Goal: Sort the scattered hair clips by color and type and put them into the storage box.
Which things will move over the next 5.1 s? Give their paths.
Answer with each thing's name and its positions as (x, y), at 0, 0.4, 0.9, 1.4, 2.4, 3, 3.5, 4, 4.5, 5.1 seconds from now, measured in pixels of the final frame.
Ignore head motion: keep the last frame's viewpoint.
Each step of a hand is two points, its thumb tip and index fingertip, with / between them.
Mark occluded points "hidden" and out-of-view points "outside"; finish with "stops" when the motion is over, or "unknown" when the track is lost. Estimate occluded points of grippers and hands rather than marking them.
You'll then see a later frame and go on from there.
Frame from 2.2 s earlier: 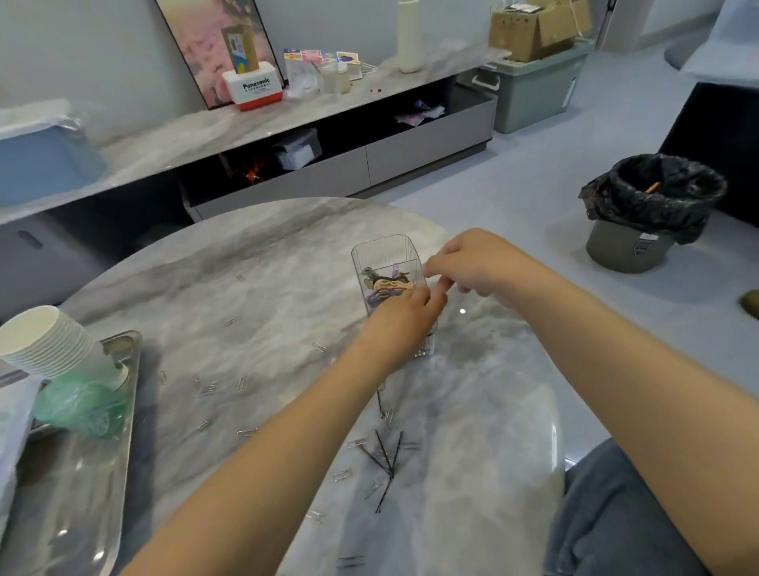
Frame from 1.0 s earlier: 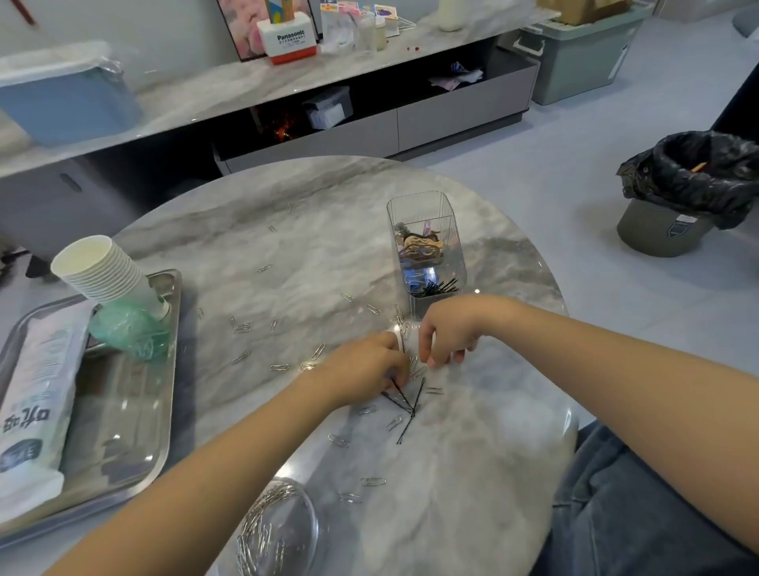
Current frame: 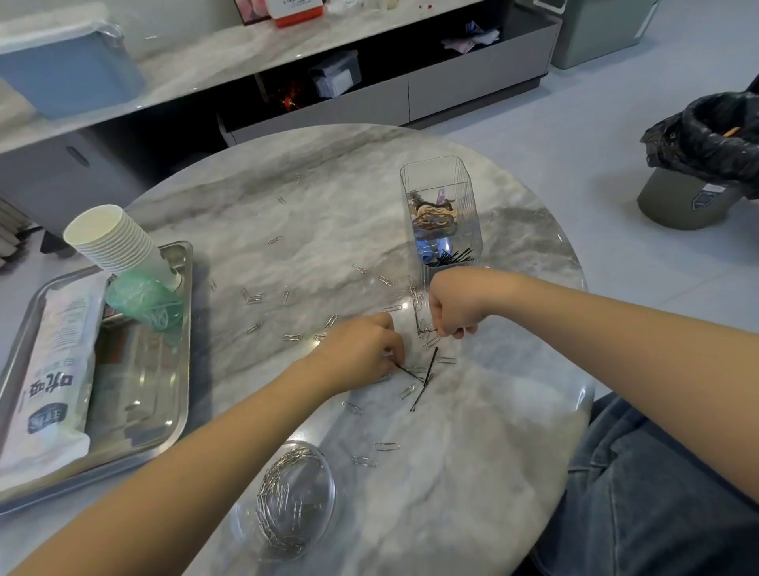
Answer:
black bobby pin: (428, 330) (426, 332) (444, 332) (442, 321) (385, 307) (390, 337) (386, 313) (415, 307) (443, 298) hidden
black bobby pin: (408, 371) (403, 355) hidden hidden hidden hidden hidden hidden hidden hidden
black bobby pin: (416, 315) (416, 315) (416, 315) (416, 315) (416, 315) (416, 315) (416, 315) (416, 315) (415, 315) (419, 271)
left hand: (394, 355)/(406, 353) (380, 341)/(390, 338) (424, 375)/(418, 368) (420, 367)/(413, 372) (389, 312)/(391, 317) (375, 302)/(389, 297) (379, 300)/(392, 293) (389, 300)/(398, 288) (408, 314)/(401, 327) (419, 259)/(424, 269)
right hand: (439, 327)/(447, 331) (431, 333)/(432, 338) (462, 332)/(468, 338) (456, 324)/(463, 328) (386, 305)/(383, 311) (385, 329)/(382, 334) (391, 315)/(387, 323) (415, 305)/(414, 317) (449, 294)/(442, 305) (413, 240)/(419, 262)

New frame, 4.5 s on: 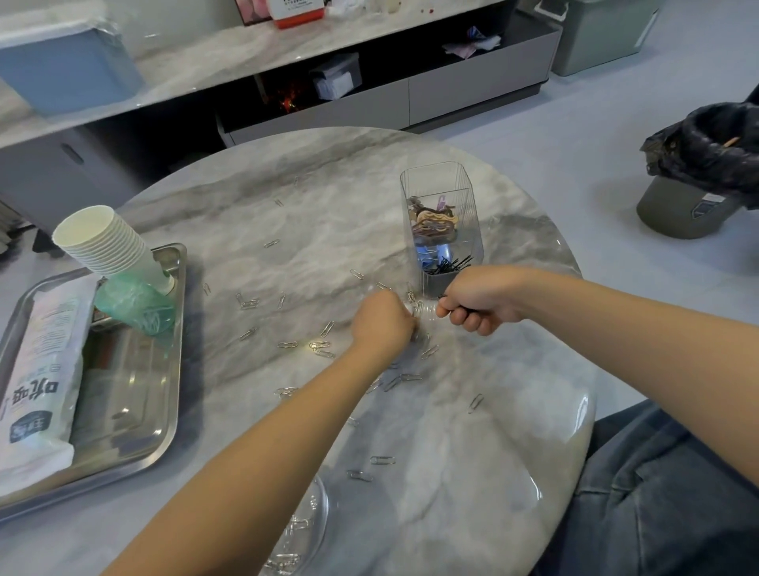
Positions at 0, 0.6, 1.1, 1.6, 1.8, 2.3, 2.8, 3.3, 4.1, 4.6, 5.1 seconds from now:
stainless steel tray: (93, 380) (93, 380) (93, 380) (93, 380) (93, 380) (93, 380) (93, 380) (93, 380) (93, 380) (93, 380) (80, 367)
black bobby pin: (414, 323) (419, 279) hidden hidden hidden hidden hidden hidden hidden hidden hidden
bunch of silver paper clips: hidden hidden hidden hidden hidden hidden (354, 349) (354, 349) (325, 339) (314, 338) (306, 338)
left hand: (407, 322)/(399, 335) (419, 266)/(424, 277) (400, 265)/(405, 268) (431, 309)/(416, 289) (405, 332)/(407, 328) (358, 313)/(371, 284) (279, 250)/(275, 230) (289, 225)/(296, 209) (252, 305)/(262, 296) (268, 326)/(261, 297) (167, 353)/(173, 320)
right hand: (449, 302)/(442, 314) (414, 247)/(419, 270) (446, 246)/(444, 252) (429, 250)/(431, 246) (430, 317)/(426, 316) (398, 331)/(385, 289) (335, 259)/(322, 233) (299, 205)/(301, 182) (307, 291)/(273, 282) (299, 320)/(276, 307) (223, 329)/(205, 304)

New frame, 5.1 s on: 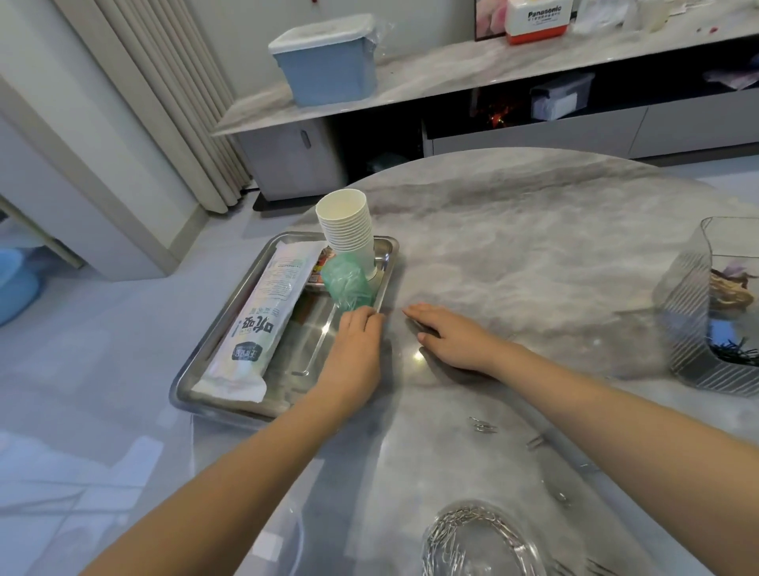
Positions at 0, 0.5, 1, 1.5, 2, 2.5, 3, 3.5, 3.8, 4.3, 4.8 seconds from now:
round clear plastic container: (480, 545) (480, 545) (480, 545) (480, 545) (480, 545) (480, 545) (480, 545) (471, 548) (461, 499) (462, 494) (465, 481)
stainless steel tray: (294, 323) (294, 318) (293, 319) (308, 331) (317, 337) stops
bunch of silver paper clips: (500, 372) (493, 370) (486, 367) (487, 413) (543, 460) (581, 460) (534, 464) (540, 485) (519, 452) (544, 482) (575, 520)
left hand: (368, 338)/(379, 308) (362, 328)/(362, 307) (372, 338)/(373, 322) (398, 343)/(400, 330) (482, 410)/(487, 355) (584, 440)/(564, 367) (523, 392)/(538, 362) (472, 499)/(479, 492) (415, 462)/(412, 487) (425, 461)/(414, 480) (417, 453)/(420, 464)
right hand: (419, 332)/(405, 302) (388, 335)/(371, 312) (490, 398)/(461, 376) (470, 389)/(447, 365) (604, 439)/(575, 367) (604, 438)/(594, 381) (566, 467)/(533, 419) (534, 510)/(543, 459) (522, 451)/(541, 438) (448, 449)/(479, 464) (491, 448)/(484, 445)

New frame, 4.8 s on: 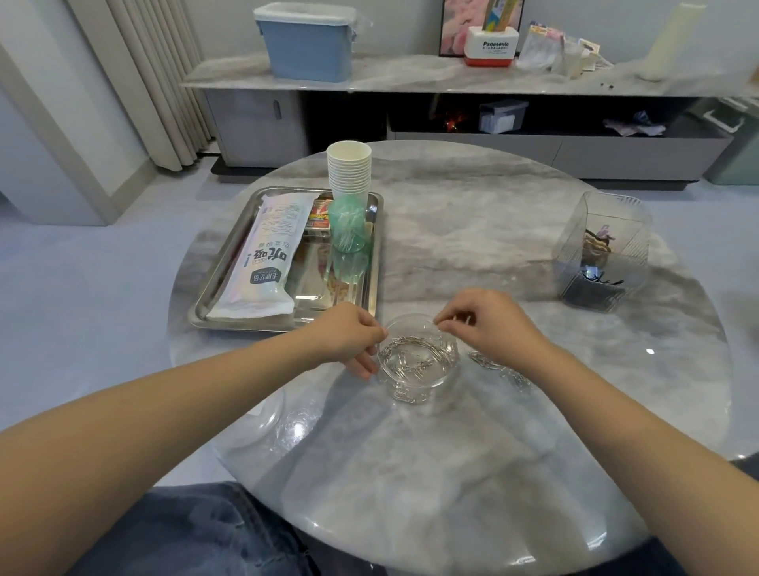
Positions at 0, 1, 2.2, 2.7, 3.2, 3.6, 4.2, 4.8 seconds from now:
round clear plastic container: (416, 359) (409, 361) (409, 387) (448, 392) (463, 392) (444, 399) (407, 356) (409, 350)
bunch of silver paper clips: (492, 365) (467, 349) (479, 356) (479, 356) (479, 356) (479, 356) (479, 356) (487, 361)
left hand: (384, 330)/(384, 341) (372, 334)/(377, 345) (378, 351)/(379, 364) (415, 355)/(414, 366) (430, 355)/(427, 367) (410, 359)/(411, 374) (377, 311)/(378, 298) (474, 333)/(468, 312)
right hand: (439, 323)/(434, 322) (471, 338)/(474, 341) (459, 450)/(464, 459) (578, 390)/(575, 366) (590, 402)/(591, 403) (481, 359)/(488, 367) (505, 374)/(497, 331) (481, 380)/(476, 337)

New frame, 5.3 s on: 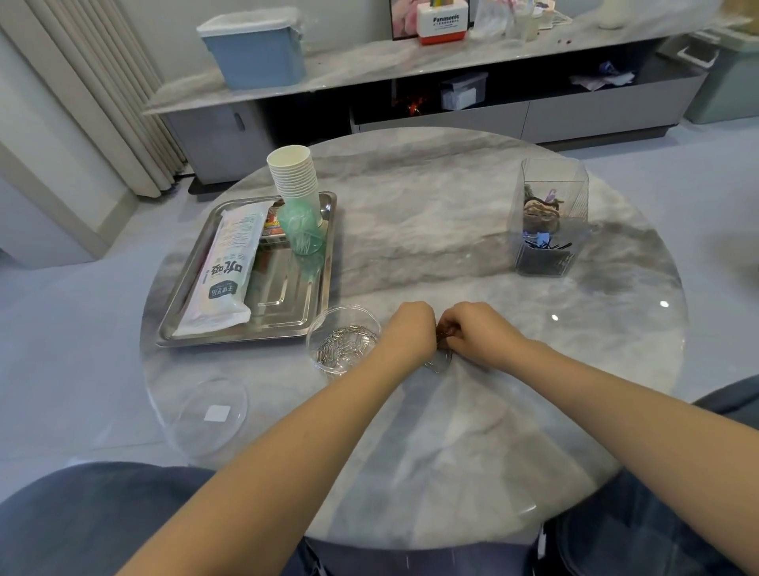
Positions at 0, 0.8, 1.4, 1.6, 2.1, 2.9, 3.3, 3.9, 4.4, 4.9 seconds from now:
bunch of silver paper clips: (439, 344) (332, 332) (345, 347) stops
left hand: (423, 335)/(427, 334) (325, 336)/(329, 323) (427, 352)/(427, 322) (433, 370)/(433, 328) (449, 344)/(448, 341) (423, 329)/(423, 329) (339, 323)/(340, 325) (410, 322)/(411, 322) (438, 331)/(445, 321) (358, 307)/(365, 311)
right hand: (449, 336)/(439, 333) (335, 333)/(334, 317) (467, 352)/(463, 317) (493, 366)/(490, 323) (471, 351)/(477, 345) (469, 331)/(472, 343) (372, 328)/(376, 328) (456, 313)/(453, 314) (473, 334)/(481, 340) (376, 314)/(379, 317)

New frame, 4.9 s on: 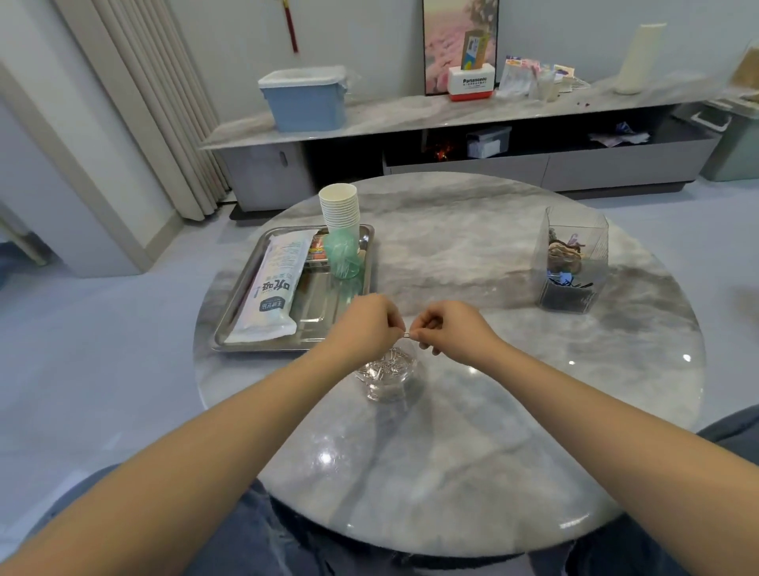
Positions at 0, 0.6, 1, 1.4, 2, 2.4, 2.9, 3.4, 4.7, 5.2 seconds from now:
round clear plastic container: (387, 369) (387, 369) (387, 369) (387, 369) (387, 369) (379, 370) (384, 372) (418, 308) (347, 280) (324, 285)
clear round lid with white sticker: (259, 420) (260, 427) (260, 431) (313, 377) (371, 348) (371, 351) (374, 353) (420, 288) (352, 259) (324, 269)
left hand: (397, 326)/(402, 329) (310, 399)/(292, 388) (289, 408)/(300, 402) (328, 352)/(324, 340) (354, 332)/(352, 332) (359, 352)/(354, 350) (360, 350)/(364, 352) (388, 284)/(421, 300) (321, 245)/(344, 269) (306, 266)/(299, 281)
right hand: (412, 333)/(415, 336) (340, 352)/(334, 351) (340, 361)/(332, 359) (327, 392)/(334, 323) (362, 376)/(369, 299) (359, 386)/(362, 313) (365, 389)/(366, 321) (391, 304)/(414, 256) (327, 274)/(351, 232) (335, 241)/(351, 235)

